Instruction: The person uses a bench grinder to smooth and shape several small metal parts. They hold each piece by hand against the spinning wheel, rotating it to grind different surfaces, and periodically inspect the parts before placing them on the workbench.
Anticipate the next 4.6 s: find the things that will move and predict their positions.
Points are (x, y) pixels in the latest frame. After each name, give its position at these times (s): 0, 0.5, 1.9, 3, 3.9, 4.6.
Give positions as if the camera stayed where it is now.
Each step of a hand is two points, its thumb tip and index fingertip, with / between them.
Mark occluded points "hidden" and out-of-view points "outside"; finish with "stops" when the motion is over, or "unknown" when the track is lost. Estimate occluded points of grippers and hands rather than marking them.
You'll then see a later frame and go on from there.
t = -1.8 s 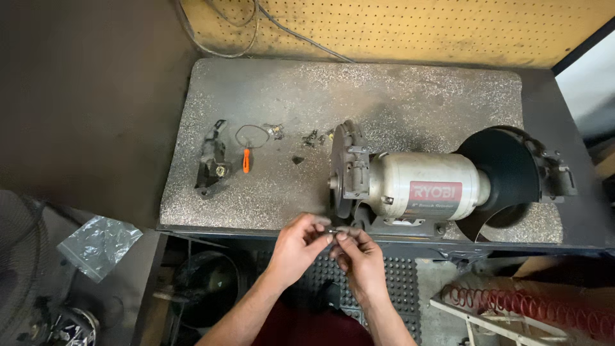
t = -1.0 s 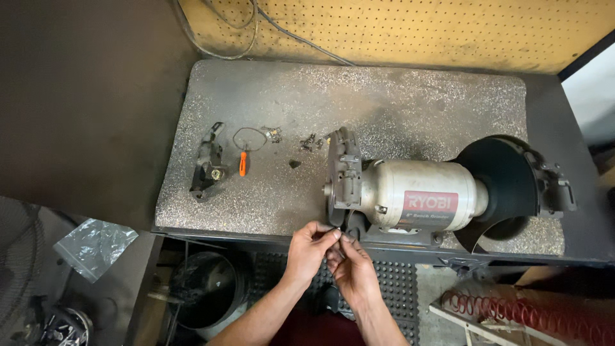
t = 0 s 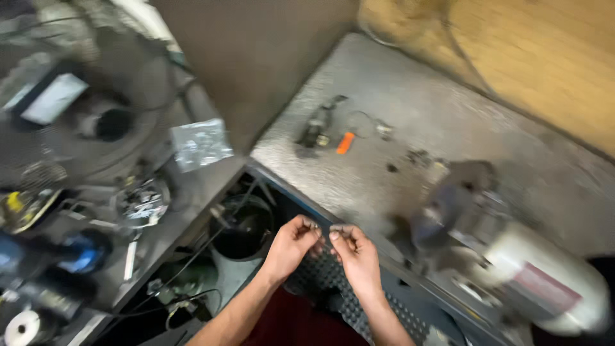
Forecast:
small metal bolt: (318, 234) (133, 217) hidden hidden hidden hidden
small metal bolt: hidden hidden hidden hidden (396, 248) (413, 248)
left hand: (319, 230)/(315, 234) (145, 216)/(145, 218) (338, 213)/(340, 212) (430, 164)/(427, 156) (394, 245)/(396, 247) (406, 245)/(408, 249)
right hand: (334, 234)/(332, 236) (183, 219)/(183, 220) (360, 245)/(356, 244) (383, 283)/(378, 282) (395, 254)/(399, 251) (417, 252)/(412, 256)

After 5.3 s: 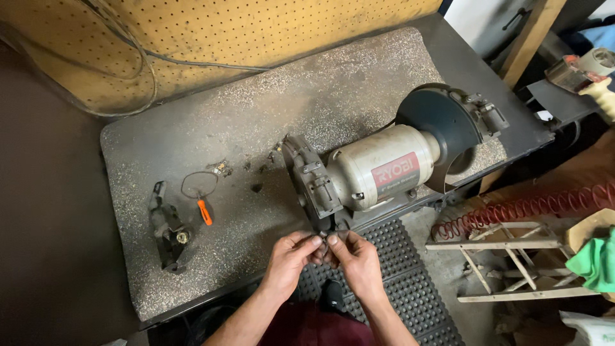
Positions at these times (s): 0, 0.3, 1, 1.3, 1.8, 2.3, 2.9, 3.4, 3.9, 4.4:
left hand: (321, 241)/(324, 240) (321, 241)/(324, 240) (323, 240)/(324, 245) (324, 239)/(324, 246) (322, 240)/(324, 243) (323, 241)/(327, 240) (323, 242)/(327, 240) (323, 240)/(327, 247) (325, 239)/(328, 254) (326, 239)/(326, 255)
right hand: (330, 237)/(329, 249) (330, 236)/(327, 248) (335, 230)/(329, 248) (337, 228)/(330, 249) (337, 230)/(330, 251) (331, 242)/(336, 247) (333, 241)/(334, 250) (333, 237)/(339, 256) stops

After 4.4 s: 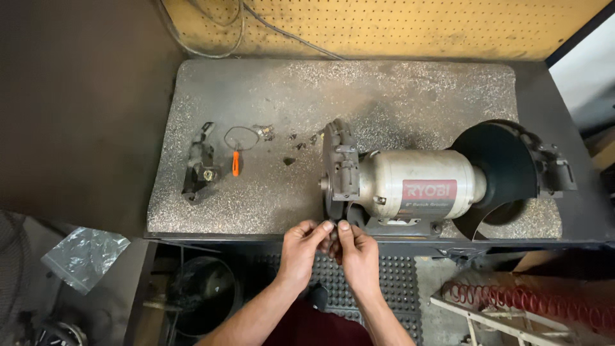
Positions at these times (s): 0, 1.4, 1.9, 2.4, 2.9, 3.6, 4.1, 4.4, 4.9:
left hand: (331, 225)/(325, 240) (328, 228)/(331, 223) (327, 226)/(330, 228) (328, 227)/(328, 232) (331, 228)/(332, 232) (328, 231)/(331, 230) (327, 228)/(327, 232) (328, 226)/(322, 236) (331, 227)/(324, 236)
right hand: (343, 223)/(336, 249) (334, 231)/(336, 236) (334, 229)/(336, 244) (338, 224)/(337, 246) (341, 226)/(342, 252) (337, 230)/(339, 241) (337, 228)/(338, 245) stops

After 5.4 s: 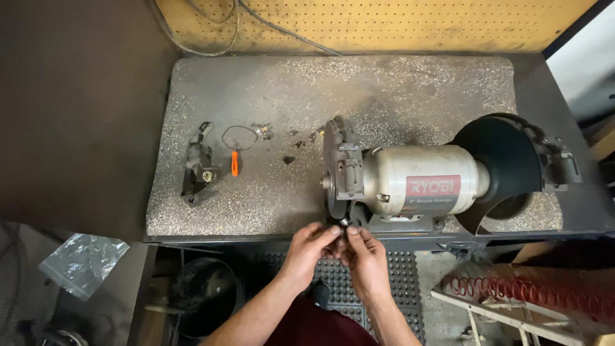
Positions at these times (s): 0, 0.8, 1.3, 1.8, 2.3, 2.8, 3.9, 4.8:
small metal bolt: (344, 223) (342, 222) (344, 221) (339, 235) (341, 238) (333, 237) (149, 288) outside
left hand: (339, 229)/(336, 237) (338, 228)/(337, 236) (339, 229)/(339, 238) (332, 242)/(336, 228) (337, 248)/(335, 236) (335, 250)/(331, 239) (143, 297)/(145, 291) outside
right hand: (351, 228)/(347, 240) (349, 227)/(342, 241) (351, 227)/(343, 242) (344, 244)/(344, 241) (345, 247)/(344, 240) (340, 247)/(342, 237) (154, 293)/(156, 280) outside

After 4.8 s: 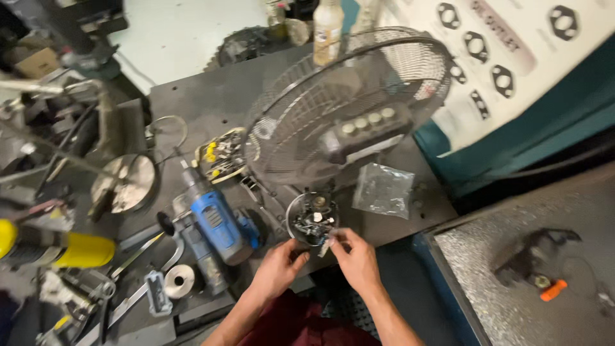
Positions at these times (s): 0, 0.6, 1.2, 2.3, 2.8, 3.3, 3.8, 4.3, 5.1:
left hand: (306, 254)/(308, 250) (474, 326)/(473, 323) outside outside outside outside outside outside outside
right hand: (332, 240)/(330, 234) (503, 344)/(496, 334) outside outside outside outside outside outside outside

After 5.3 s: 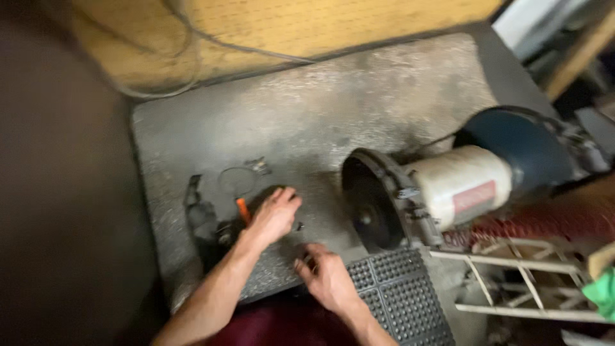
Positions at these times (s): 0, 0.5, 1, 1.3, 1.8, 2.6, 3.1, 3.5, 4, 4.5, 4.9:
small dark metal bolt: hidden hidden hidden hidden (276, 204) (361, 274) (396, 259) stops
bunch of dark bolts and nuts: (293, 199) (278, 219) stops
bunch of brass and silver fasteners: (258, 166) (263, 167) (270, 189) (275, 208) (273, 209) stops
left hand: (287, 214)/(294, 206) (265, 175)/(261, 153) (261, 212)/(270, 200) (267, 220)/(274, 212) (284, 211)/(279, 198) (356, 279)/(359, 273) (389, 264)/(386, 260) (384, 258)/(383, 264) (384, 258)/(382, 262) (388, 258)/(386, 262) (389, 256)/(386, 265)
right hand: (294, 264)/(293, 255) (286, 255)/(292, 251) (289, 244)/(290, 233) (287, 242)/(289, 230) (299, 246)/(305, 235) (367, 287)/(369, 277) (407, 269)/(404, 268) (404, 261)/(412, 275) (404, 258)/(412, 276) (407, 256)/(413, 276) (405, 255)/(406, 271)

